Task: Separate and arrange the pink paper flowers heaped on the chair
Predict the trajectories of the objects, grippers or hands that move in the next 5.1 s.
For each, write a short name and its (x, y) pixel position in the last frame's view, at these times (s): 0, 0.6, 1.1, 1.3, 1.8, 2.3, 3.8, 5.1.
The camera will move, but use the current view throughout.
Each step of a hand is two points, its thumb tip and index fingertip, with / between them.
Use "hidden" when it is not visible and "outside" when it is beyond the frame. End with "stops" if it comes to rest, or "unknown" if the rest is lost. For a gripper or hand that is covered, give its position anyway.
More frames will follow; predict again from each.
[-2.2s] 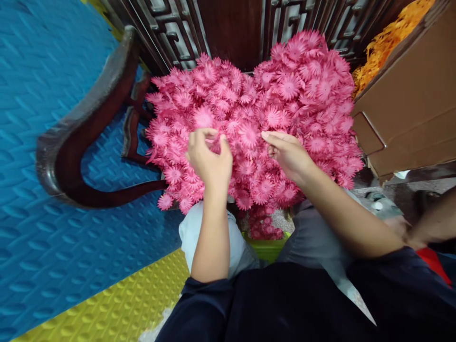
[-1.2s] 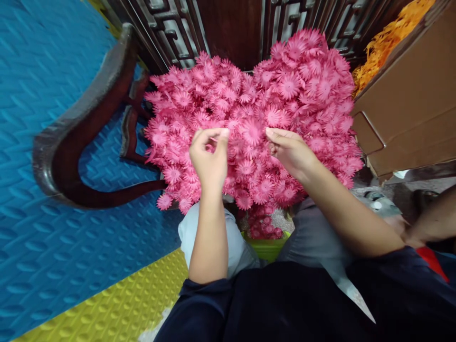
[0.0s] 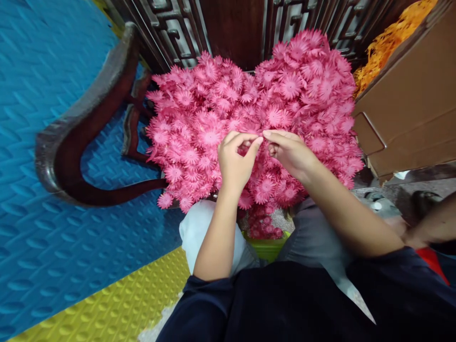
left hand: (259, 139)/(259, 142) (258, 141)/(259, 144) (254, 141)/(252, 150) (253, 141)/(251, 150) (257, 142)/(255, 146) (254, 138)/(251, 148) (245, 146)/(247, 150) (233, 136)/(233, 139)
right hand: (262, 134)/(261, 136) (261, 141)/(260, 142) (257, 142)/(256, 146) (257, 143)/(256, 146) (259, 144)/(258, 144) (259, 145)/(256, 143) (261, 139)/(266, 142) (264, 130)/(265, 136)

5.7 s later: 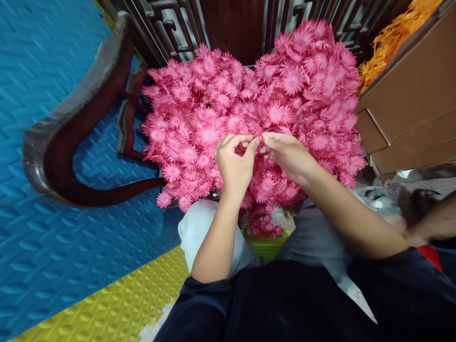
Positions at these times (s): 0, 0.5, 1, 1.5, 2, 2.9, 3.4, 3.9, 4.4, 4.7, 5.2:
pink paper flower stack: (254, 134) (252, 131) (260, 131) (253, 130) (250, 140) (261, 124) (246, 125) (254, 122) (243, 128) (240, 128) (239, 129)
pink paper flower layers: (241, 128) (242, 127) (197, 123) (203, 123) (212, 122) (246, 123) hidden hidden hidden hidden hidden
left hand: (257, 139)/(256, 141) (256, 138)/(250, 147) (200, 123)/(203, 143) (204, 121)/(206, 144) (217, 125)/(219, 142) (254, 138)/(251, 143) (251, 134)/(248, 144) (258, 135)/(254, 142) (253, 136)/(250, 146) stops
right hand: (259, 137)/(260, 144) (258, 139)/(260, 147) (270, 132)/(274, 136) (265, 132)/(268, 133) (262, 136)/(263, 140) (256, 133)/(263, 147) (252, 138)/(259, 149) (255, 134)/(264, 147) (254, 137)/(258, 148) (254, 140)/(256, 146) (253, 139)/(255, 145)

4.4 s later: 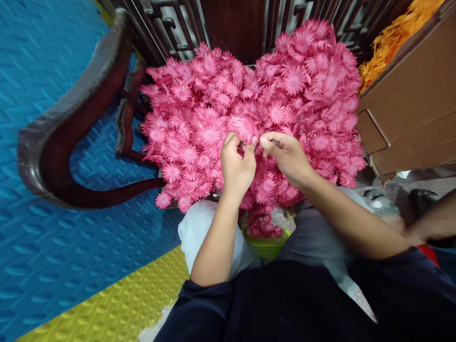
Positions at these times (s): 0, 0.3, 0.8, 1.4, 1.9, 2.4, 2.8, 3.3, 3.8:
pink paper flower stack: (245, 128) (242, 128) (242, 129) (243, 128) (243, 128) (247, 129) (249, 127) (250, 127) (258, 125)
left hand: (256, 136)/(252, 146) (255, 133)/(250, 146) (256, 133)/(252, 147) (252, 136)/(252, 147) (256, 133)/(251, 147) (261, 134)/(255, 149) (263, 138)/(255, 152) (263, 138)/(254, 148) (201, 128)/(202, 137)
right hand: (257, 137)/(260, 148) (257, 140)/(258, 147) (256, 139)/(257, 145) (254, 144)/(256, 142) (257, 139)/(257, 145) (262, 141)/(261, 145) (267, 142)/(265, 144) (267, 142)/(266, 144) (277, 130)/(275, 135)

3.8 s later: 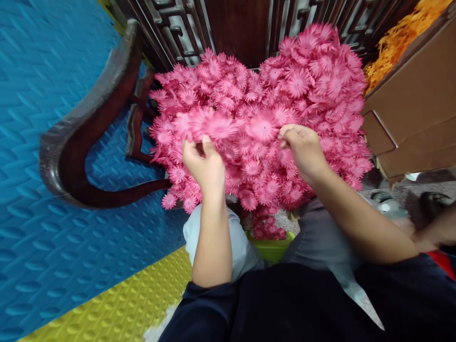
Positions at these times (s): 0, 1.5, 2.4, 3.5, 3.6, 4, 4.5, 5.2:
pink paper flower stack: (262, 127) (329, 93) hidden hidden hidden hidden hidden hidden
pink paper flower layers: (207, 123) (229, 135) (249, 126) (231, 132) (231, 132) (234, 134) (237, 133) (251, 134)
pink paper flower: hidden hidden (280, 119) (325, 86) hidden hidden hidden hidden
pink paper flower: hidden hidden hidden hidden hidden (254, 118) (293, 89) (282, 111)
left hand: (207, 131)/(208, 139) (232, 145)/(230, 133) (246, 141)/(248, 136) (241, 142)/(240, 139) (238, 140)/(238, 137) (231, 138)/(235, 139) (235, 138)/(238, 139) (253, 137)/(258, 136)
right hand: (282, 132)/(279, 137) (326, 95)/(318, 96) (288, 119)/(290, 125) (292, 106)/(300, 85) (270, 117)/(270, 99) (259, 127)/(258, 112) (289, 90)/(291, 91) (287, 106)/(289, 113)

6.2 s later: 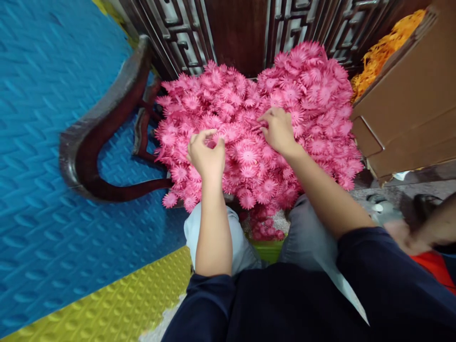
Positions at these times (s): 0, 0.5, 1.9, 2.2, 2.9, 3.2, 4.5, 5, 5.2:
pink paper flower stack: hidden hidden (250, 124) (252, 124) (248, 135) (252, 134) (265, 139) (254, 137) (263, 138)
left hand: (220, 138)/(217, 132) (216, 135)/(219, 133) (242, 128)/(242, 128) (247, 128)/(243, 139) (251, 130)/(244, 133) (255, 131)/(246, 136) (259, 136)/(263, 136) (247, 139)/(252, 134) (255, 134)/(258, 136)
right hand: (259, 124)/(257, 122) (266, 109)/(267, 110) (256, 128)/(259, 135) (259, 123)/(261, 134) (249, 138)/(248, 138) (253, 134)/(254, 140) (259, 138)/(261, 136) (256, 137)/(257, 139) (259, 141)/(265, 141)

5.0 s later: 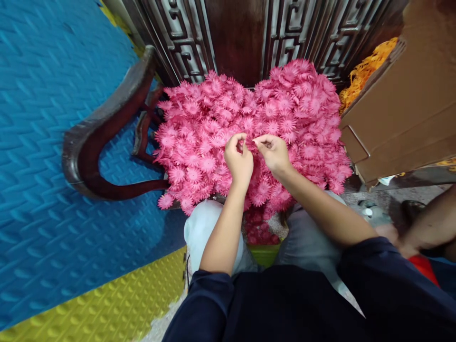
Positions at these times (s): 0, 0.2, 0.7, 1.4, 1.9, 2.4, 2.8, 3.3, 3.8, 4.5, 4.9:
pink paper flower stack: (250, 142) (258, 143) (258, 142) (252, 143) (249, 143) (255, 135) (256, 136) (250, 134) (260, 133) (252, 137) (246, 142)
left hand: (243, 143)/(248, 138) (251, 139)/(254, 140) (248, 137)/(247, 133) (245, 133)/(245, 140) (230, 130)/(230, 134) (253, 139)/(253, 136) (252, 138)/(254, 142) (245, 139)/(248, 141) (215, 133)/(214, 135) (247, 140)/(251, 143) (243, 140)/(244, 145)
right hand: (252, 141)/(253, 143) (255, 145)/(260, 145) (262, 146)/(262, 138) (250, 148)/(250, 146) (251, 140)/(253, 141) (258, 130)/(258, 135) (259, 124)/(258, 137) (250, 134)/(252, 140) (261, 131)/(266, 136) (253, 137)/(255, 140) (244, 144)/(251, 148)

